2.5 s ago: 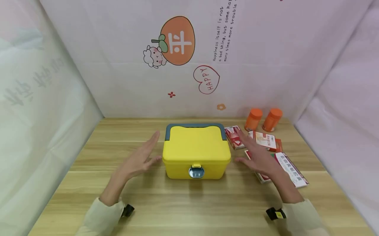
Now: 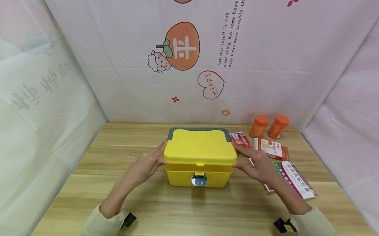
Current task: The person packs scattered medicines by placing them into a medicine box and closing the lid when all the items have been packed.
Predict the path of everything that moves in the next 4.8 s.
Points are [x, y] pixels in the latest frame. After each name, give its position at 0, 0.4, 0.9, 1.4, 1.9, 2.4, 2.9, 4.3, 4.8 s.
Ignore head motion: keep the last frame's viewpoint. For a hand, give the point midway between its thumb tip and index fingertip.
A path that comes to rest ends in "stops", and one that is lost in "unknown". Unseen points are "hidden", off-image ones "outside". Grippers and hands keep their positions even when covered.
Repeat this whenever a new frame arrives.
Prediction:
left hand: [171, 152] [171, 151] [171, 148] [172, 146] [172, 143] [172, 140] [173, 138] [173, 133] [173, 129]
right hand: [236, 154] [236, 153] [237, 150] [237, 149] [238, 147] [238, 144] [238, 141] [237, 134] [238, 129]

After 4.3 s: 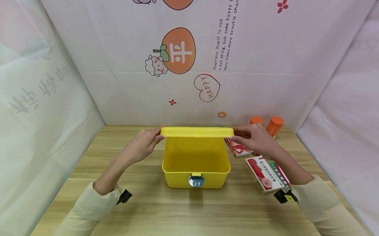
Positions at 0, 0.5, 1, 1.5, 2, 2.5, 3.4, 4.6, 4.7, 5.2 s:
yellow medicine box with hinged lid: [197, 157] [196, 156] [197, 155] [197, 153] [197, 151] [197, 150] [196, 147] [197, 144] stops
left hand: [170, 135] [170, 131] [170, 127] [170, 121] [170, 119] [170, 115] [170, 104] [172, 97] [173, 97] [174, 100]
right hand: [233, 135] [233, 130] [233, 126] [232, 121] [232, 117] [231, 113] [229, 103] [226, 94] [226, 95] [225, 99]

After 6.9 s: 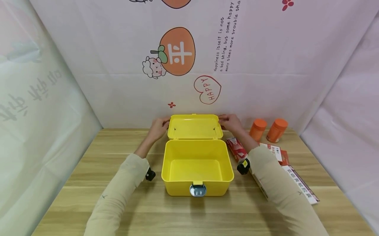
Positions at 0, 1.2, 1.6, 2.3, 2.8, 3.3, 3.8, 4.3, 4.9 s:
white and red capsule carton: [260, 185] [260, 185] [260, 185] [260, 185] [271, 185] [268, 184] [266, 183] stops
left hand: [176, 120] [171, 135] [172, 143] [171, 150] [172, 150] unknown
right hand: [222, 120] [240, 133] [251, 146] [268, 172] [266, 172] [263, 172] [260, 166] [262, 165] [263, 168]

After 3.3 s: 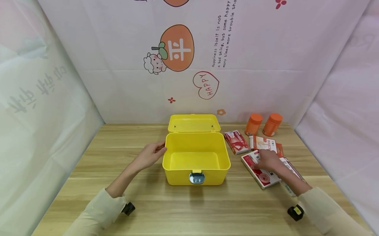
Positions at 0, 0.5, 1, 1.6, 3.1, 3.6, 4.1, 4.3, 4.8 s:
white and red capsule carton: [261, 169] [259, 168] [258, 168] [257, 167] [254, 156] [252, 152] [249, 149] [246, 148] [238, 148]
right hand: [259, 163] [256, 158] [258, 157] [259, 159] [261, 149] [260, 145] [254, 143] [251, 142] [242, 141]

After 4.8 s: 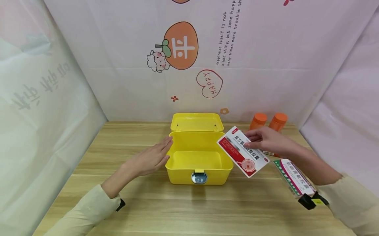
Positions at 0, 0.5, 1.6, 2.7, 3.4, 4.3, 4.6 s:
white and red capsule carton: [243, 151] [235, 152] [217, 149] [200, 150] [192, 152] [187, 159] [186, 161]
right hand: [246, 142] [237, 142] [217, 139] [198, 144] [189, 147] [185, 156] [185, 158]

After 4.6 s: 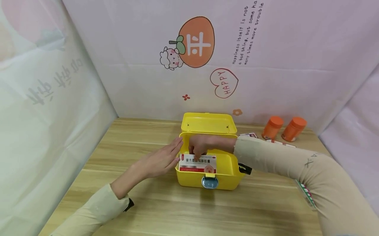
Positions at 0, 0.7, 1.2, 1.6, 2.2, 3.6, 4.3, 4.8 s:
right hand: [197, 160] [197, 163] [194, 164] [195, 158] [208, 150] [249, 154] [269, 161] [285, 170]

